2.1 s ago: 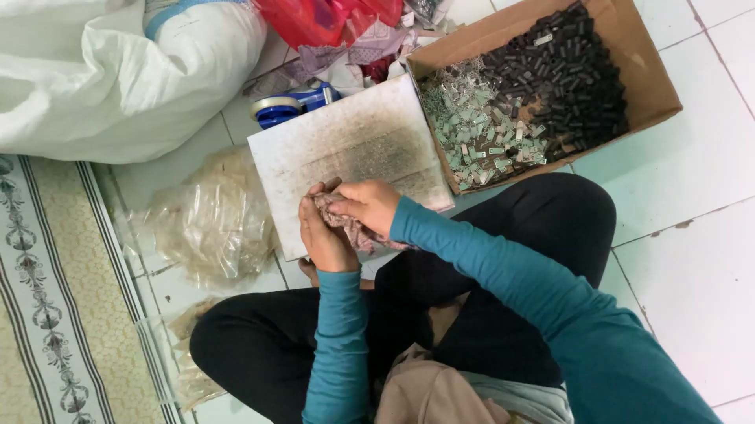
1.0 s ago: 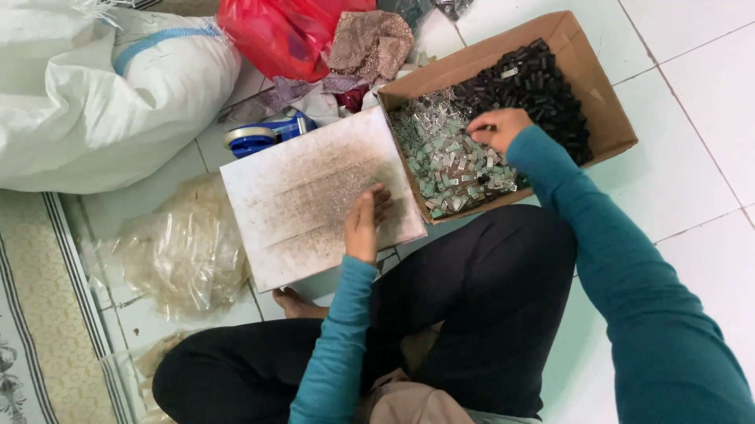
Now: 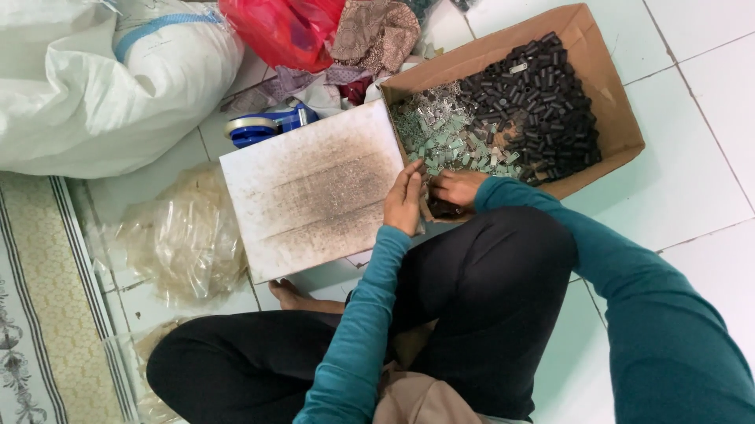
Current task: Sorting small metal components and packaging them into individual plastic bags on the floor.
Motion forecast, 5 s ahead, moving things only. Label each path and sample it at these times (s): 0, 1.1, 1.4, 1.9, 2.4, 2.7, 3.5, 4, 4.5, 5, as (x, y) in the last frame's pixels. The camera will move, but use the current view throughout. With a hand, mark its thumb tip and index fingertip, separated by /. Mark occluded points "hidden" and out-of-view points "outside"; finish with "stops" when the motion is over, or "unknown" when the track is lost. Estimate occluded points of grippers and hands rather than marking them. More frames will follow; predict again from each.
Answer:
bunch of small metal plates: hidden (428, 181) (414, 179) (393, 186) (323, 207) (313, 208) stops
bunch of small metal plates: hidden hidden hidden hidden hidden hidden hidden hidden (457, 163) (449, 180)
left hand: (417, 173)/(422, 159) (405, 160)/(430, 160) (390, 171)/(416, 160) (371, 177)/(390, 161) (283, 184)/(282, 177) (377, 164)/(401, 149) (427, 166)/(426, 155) (421, 168)/(423, 157) (423, 162)/(437, 155) (416, 161)/(442, 161)
right hand: (439, 196)/(434, 193) (421, 165)/(415, 160) (426, 161)/(409, 161) (405, 176)/(388, 175) (362, 161)/(351, 162) (452, 143)/(450, 137) (448, 192)/(451, 188) (459, 161)/(451, 155) (460, 153)/(460, 135) (450, 160)/(443, 153)

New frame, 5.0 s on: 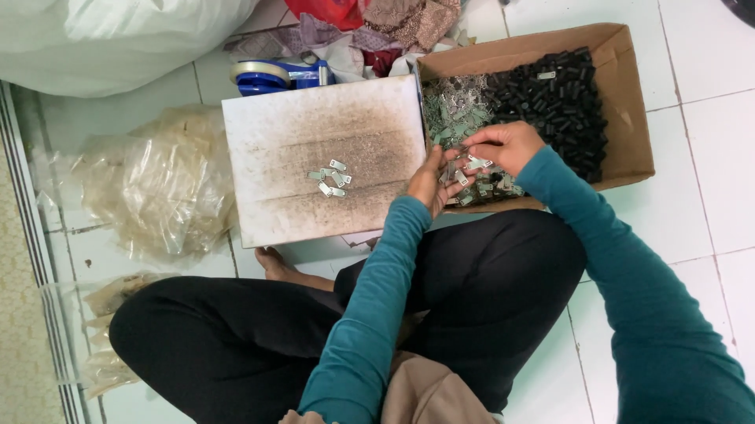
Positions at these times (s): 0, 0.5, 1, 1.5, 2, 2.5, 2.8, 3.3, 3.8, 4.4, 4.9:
bunch of small metal plates: (465, 170) (459, 176) (458, 177) (461, 175) (407, 164) (325, 146) hidden hidden hidden hidden hidden
left hand: (436, 145)/(459, 150) (431, 146)/(461, 147) (430, 148)/(459, 149) (433, 148)/(460, 148) (380, 152)/(402, 140) (343, 127)/(346, 113) (447, 133)/(458, 126) (447, 134)/(443, 126) stops
right hand: (471, 150)/(465, 141) (469, 155)/(464, 147) (465, 154)/(458, 145) (468, 149)/(463, 136) (476, 144)/(473, 137) (477, 139)/(474, 132) (479, 151)/(472, 142) (451, 159)/(448, 155) (458, 190)/(449, 176) (448, 182)/(454, 163) (461, 155)/(459, 152)

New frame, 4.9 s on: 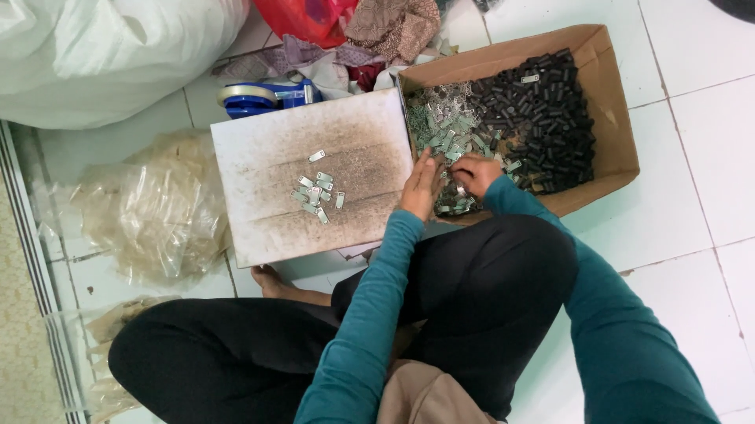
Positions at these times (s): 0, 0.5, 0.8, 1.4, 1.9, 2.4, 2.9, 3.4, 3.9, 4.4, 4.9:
bunch of small metal plates: hidden (469, 160) (434, 176) (429, 176) (389, 182) (324, 185) hidden hidden hidden hidden hidden
left hand: (430, 159)/(428, 147) (423, 153)/(435, 144) (407, 152)/(430, 153) (409, 162)/(426, 158) (373, 163)/(386, 153) (298, 168)/(306, 151) (455, 162)/(451, 156) (459, 152)/(450, 147) (455, 148)/(446, 143) stops
right hand: (452, 172)/(450, 169) (467, 154)/(469, 140) (423, 166)/(417, 159) (438, 158)/(424, 157) (398, 175)/(381, 161) (390, 136)/(380, 131) (478, 197)/(460, 182) (457, 190)/(451, 184) (475, 162)/(471, 156) (459, 192)/(458, 180) (469, 170)/(470, 159)

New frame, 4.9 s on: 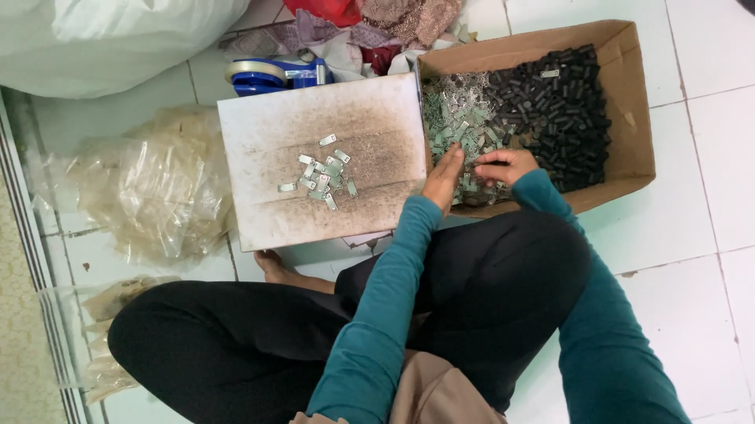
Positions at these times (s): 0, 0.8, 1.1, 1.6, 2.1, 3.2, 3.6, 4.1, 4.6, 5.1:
bunch of small metal plates: (323, 174) (323, 174) (323, 174) (323, 174) (323, 174) (323, 174) (323, 174) (323, 174) (323, 174) (352, 159)
bunch of small metal plates: hidden (461, 162) (461, 167) (459, 167) (458, 169) (468, 165) (466, 163) (451, 160) (443, 157) hidden
left hand: (460, 148)/(457, 141) (447, 146)/(466, 144) (446, 148)/(466, 144) (443, 147)/(458, 140) (441, 148)/(457, 142) (437, 147)/(460, 143) (436, 148)/(457, 139) (427, 147)/(450, 136) (415, 148)/(439, 137) (339, 144)/(334, 127)
right hand: (476, 171)/(478, 160) (473, 144)/(465, 139) (483, 147)/(485, 134) (466, 198)/(465, 181) (473, 200)/(464, 182) (483, 156)/(474, 146) (481, 148)/(467, 137) (473, 152)/(459, 138) (464, 150)/(453, 129) (366, 139)/(349, 124)

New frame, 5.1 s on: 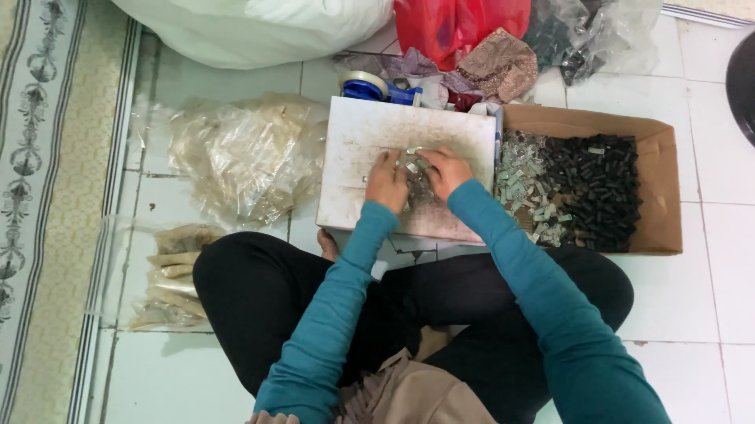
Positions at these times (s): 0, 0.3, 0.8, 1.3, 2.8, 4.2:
bunch of small metal plates: (416, 178) (396, 176) (396, 180) stops
small clear plastic bag: hidden hidden hidden (297, 145) (331, 177) (361, 153)
left hand: (404, 164)/(401, 150) (379, 183)/(382, 162) (308, 160)/(307, 145) (268, 149)/(263, 130) (313, 190)/(300, 147) (347, 145)/(369, 140)
right hand: (428, 166)/(417, 150) (422, 156)/(419, 142) (375, 163)/(365, 156) (280, 169)/(260, 150) (348, 174)/(372, 191) (408, 165)/(411, 163)

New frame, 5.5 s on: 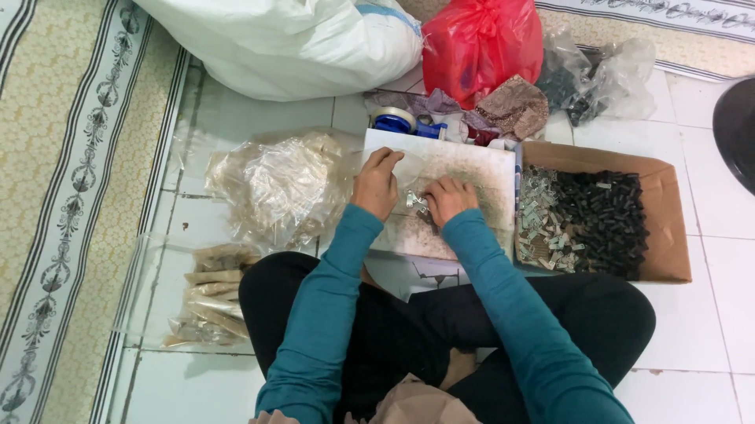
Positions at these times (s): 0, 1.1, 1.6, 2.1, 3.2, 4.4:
small clear plastic bag: (401, 173) (394, 170) (401, 167) (373, 140) (392, 161) (403, 165)
left hand: (389, 171)/(402, 153) (380, 159)/(391, 133) (394, 166)/(402, 137) (351, 143)/(356, 112) (376, 157)/(385, 126) (393, 161)/(404, 130)
right hand: (427, 197)/(429, 192) (412, 199)/(418, 194) (434, 187)/(438, 182) (455, 171)/(454, 162) (435, 211)/(435, 205) (416, 216)/(423, 214)

